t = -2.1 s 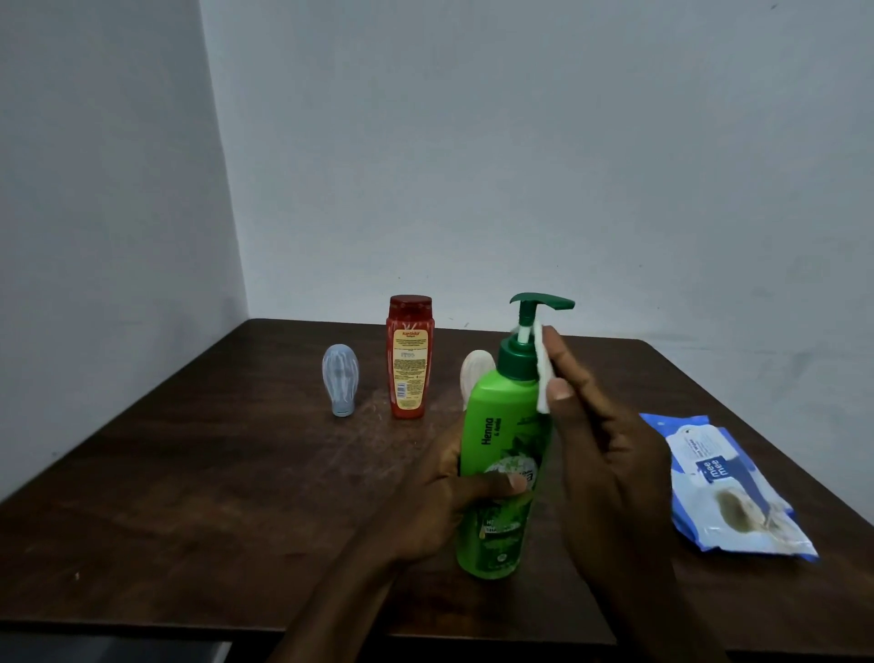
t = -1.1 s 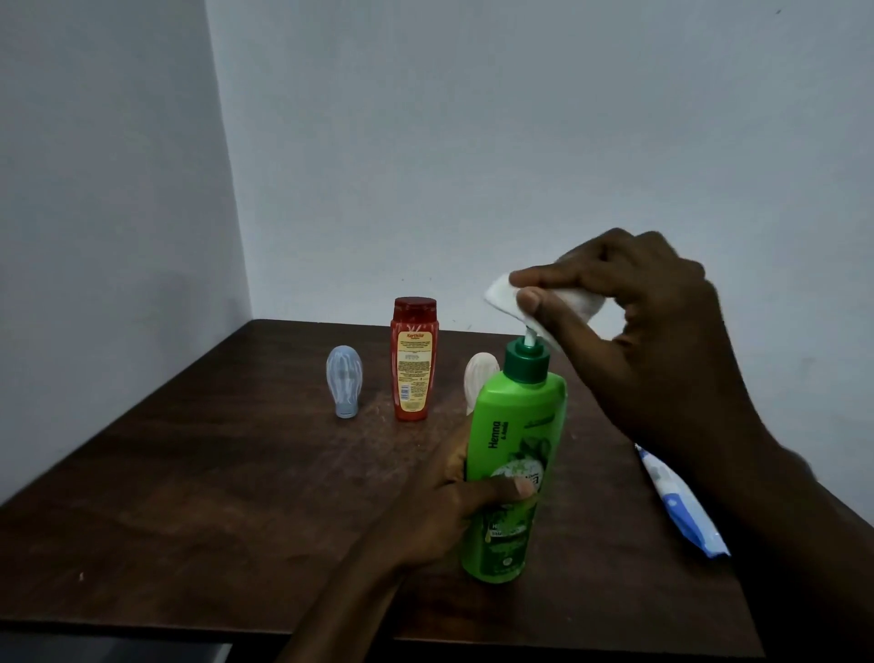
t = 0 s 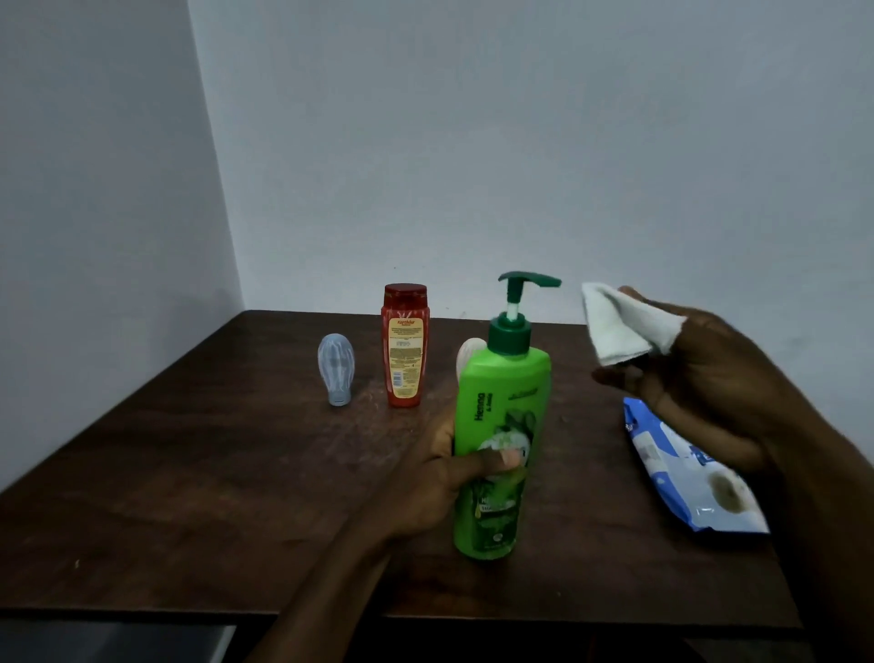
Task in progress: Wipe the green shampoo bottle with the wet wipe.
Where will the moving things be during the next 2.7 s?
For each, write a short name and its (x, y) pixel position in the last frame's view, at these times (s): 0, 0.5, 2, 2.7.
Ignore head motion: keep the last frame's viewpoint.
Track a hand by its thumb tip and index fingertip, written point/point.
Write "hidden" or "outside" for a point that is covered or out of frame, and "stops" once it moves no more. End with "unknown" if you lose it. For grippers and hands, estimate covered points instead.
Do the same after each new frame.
green pump shampoo bottle: (497, 435) (478, 413) (503, 386) (502, 395)
white wet wipe: (625, 324) (514, 360) (526, 474) (531, 486)
left hand: (512, 452)/(524, 409) (459, 356)/(493, 358) (473, 331)/(516, 354) (468, 329)/(522, 357)
right hand: (615, 310)/(579, 307) (514, 354)/(515, 341) (559, 495)/(527, 474) (563, 503)/(529, 478)

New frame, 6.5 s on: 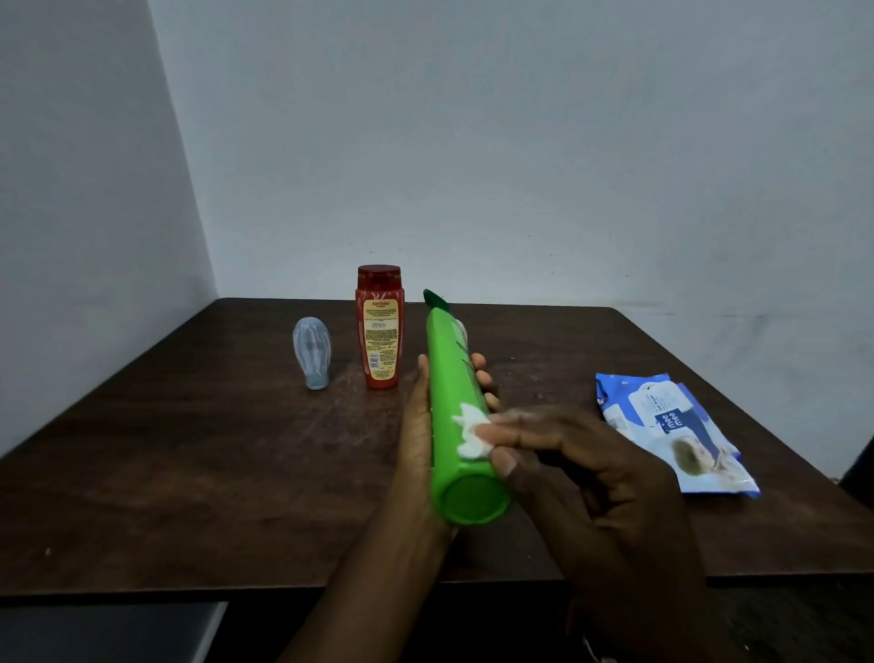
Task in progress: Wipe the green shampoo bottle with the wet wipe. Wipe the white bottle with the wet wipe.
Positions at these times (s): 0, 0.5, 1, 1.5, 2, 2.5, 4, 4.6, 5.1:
green pump shampoo bottle: hidden (479, 403) (461, 373) (483, 373) (506, 367) (533, 332) (516, 305) stops
white wet wipe: hidden hidden (494, 365) (513, 424) (532, 430) (550, 388) (532, 373) (503, 379) (435, 384)
small white squeeze bottle: hidden (443, 347) (443, 347) (443, 347) (443, 347) (443, 347) (455, 346) (449, 354) (423, 348)

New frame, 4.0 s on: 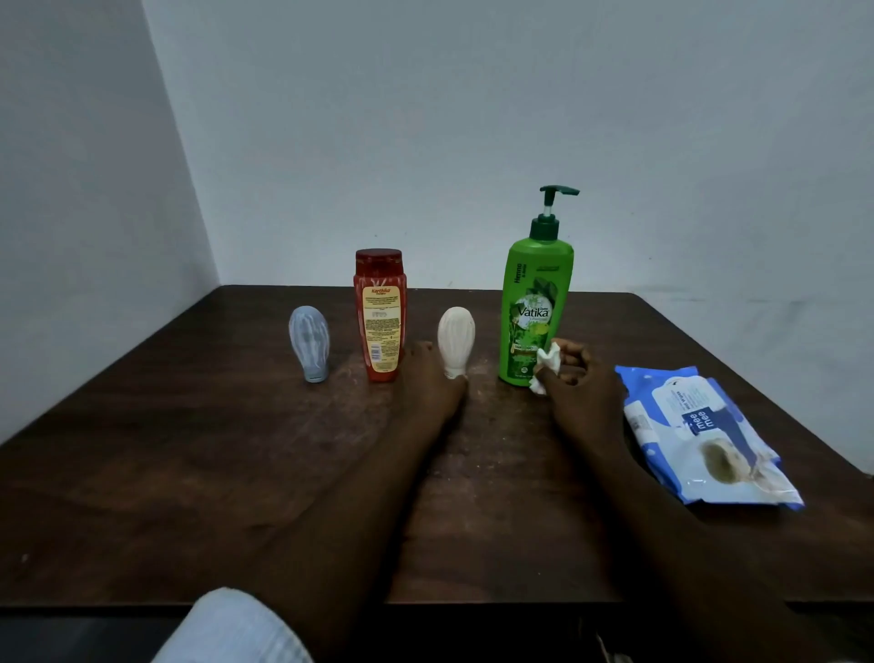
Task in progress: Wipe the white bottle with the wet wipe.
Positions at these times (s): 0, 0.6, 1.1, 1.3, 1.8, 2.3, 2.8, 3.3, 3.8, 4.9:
white wet wipe: (545, 366) (513, 374) (438, 380) (448, 338) (436, 345) (423, 369) (450, 312) (470, 324) (444, 367) (457, 309)
small white squeeze bottle: (456, 342) (444, 355) (409, 351) (403, 366) (397, 364) (399, 335) (392, 347) (399, 346) (390, 343) (388, 342)
left hand: (465, 377)/(434, 350) (462, 396)/(442, 381) (454, 398)/(439, 392) (460, 398)/(442, 394) (454, 398)/(437, 394) (446, 392)/(430, 390) (453, 389)/(428, 378) (449, 388)/(429, 379) (444, 381)/(425, 378) (432, 366)/(445, 346)
right hand: (535, 364)/(550, 342) (517, 371)/(512, 344) (464, 383)/(446, 363) (474, 347)/(459, 334) (453, 365)/(437, 346) (431, 370)/(423, 361) (458, 310)/(452, 305) (474, 327)/(477, 313) (452, 370)/(446, 354) (462, 308)/(461, 294)

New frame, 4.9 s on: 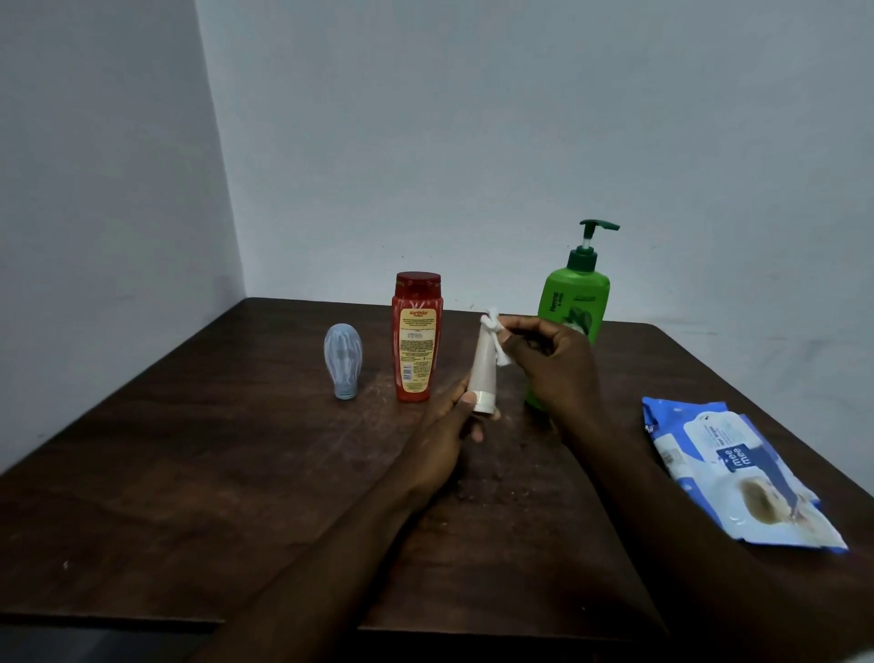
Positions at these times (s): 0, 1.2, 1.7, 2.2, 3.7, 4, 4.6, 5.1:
white wet wipe: (496, 334) (490, 329) (483, 322) (484, 367) (492, 375) (493, 347) (508, 337) (509, 359)
small white squeeze bottle: (483, 369) (476, 361) (477, 363) (473, 357) (500, 359) (505, 383) (508, 379) (479, 359)
left hand: (471, 388)/(482, 370) (459, 374)/(483, 383) (459, 372)/(483, 380) (460, 373)/(492, 380) (499, 414)/(482, 363) (508, 418)/(489, 368) (507, 417)/(493, 366) (476, 387)/(481, 366)
right hand: (501, 333)/(501, 319) (503, 323)/(500, 311) (499, 316)/(492, 304) (497, 373)/(495, 354) (513, 397)/(496, 377) (512, 348)/(501, 330) (531, 331)/(501, 331) (513, 370)/(501, 353)

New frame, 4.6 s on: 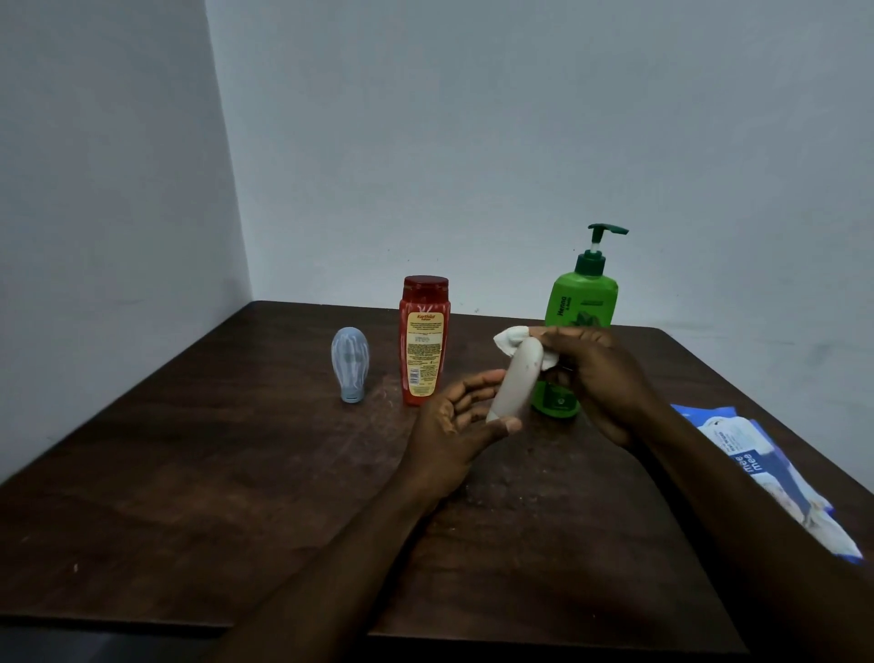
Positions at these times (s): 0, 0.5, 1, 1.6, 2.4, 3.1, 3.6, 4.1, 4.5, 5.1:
white wet wipe: (516, 342) (516, 364) (493, 383) (477, 344) (498, 354) (493, 395) (477, 419) (462, 422) (518, 410) (485, 427)
small white squeeze bottle: (516, 384) (486, 364) (480, 380) (477, 385) (476, 380) (477, 378) (470, 378) (468, 377) (483, 378) (482, 380)
left hand: (515, 422)/(501, 371) (484, 392)/(489, 371) (469, 384)/(472, 352) (458, 376)/(488, 375) (462, 378)/(480, 375) (470, 384)/(488, 378) (462, 381)/(476, 375) (459, 381)/(470, 370) (478, 388)/(486, 376) (488, 395)/(482, 377)
right hand: (539, 336)/(509, 336) (520, 374)/(508, 358) (497, 392)/(496, 372) (500, 357)/(485, 333) (508, 352)/(505, 336) (512, 402)/(501, 384) (485, 422)/(485, 406) (470, 432)/(468, 411) (518, 404)/(516, 390) (502, 432)/(497, 414)

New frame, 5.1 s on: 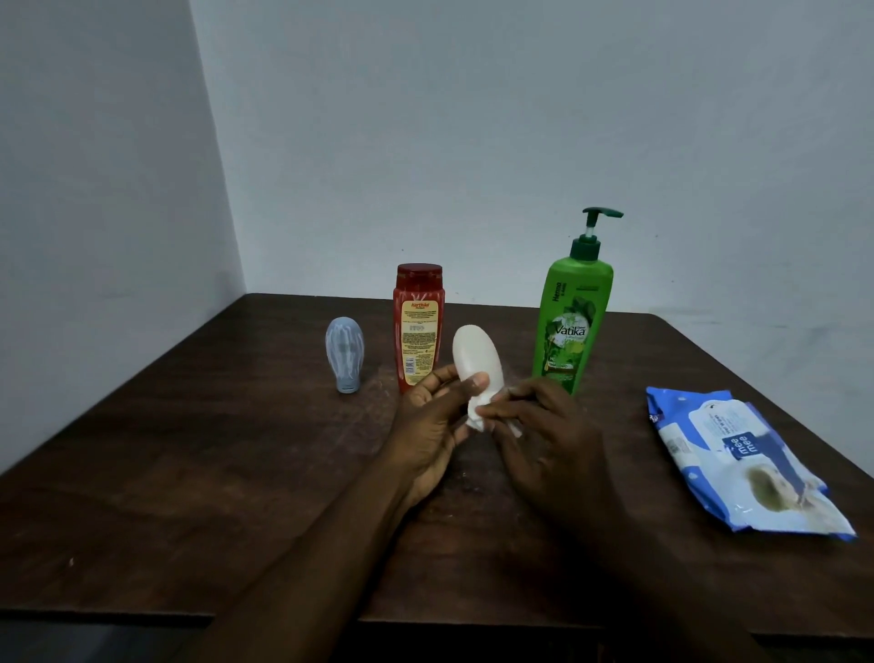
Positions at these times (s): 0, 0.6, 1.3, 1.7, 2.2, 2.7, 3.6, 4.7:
white wet wipe: (482, 414) (520, 403) (483, 412) (502, 398) (518, 404) (487, 415) (516, 385) (511, 430)
left hand: (484, 382)/(478, 365) (494, 399)/(507, 385) (490, 390)/(496, 378) (487, 384)/(491, 388) (490, 388)/(506, 384) (495, 375)/(489, 395) (480, 380)/(488, 377) (484, 385)/(487, 364)
right hand: (498, 419)/(494, 401) (525, 400)/(522, 384) (504, 424)/(495, 402) (516, 412)/(508, 392) (527, 398)/(518, 385) (509, 425)/(494, 407) (527, 396)/(529, 366) (513, 421)/(515, 407)

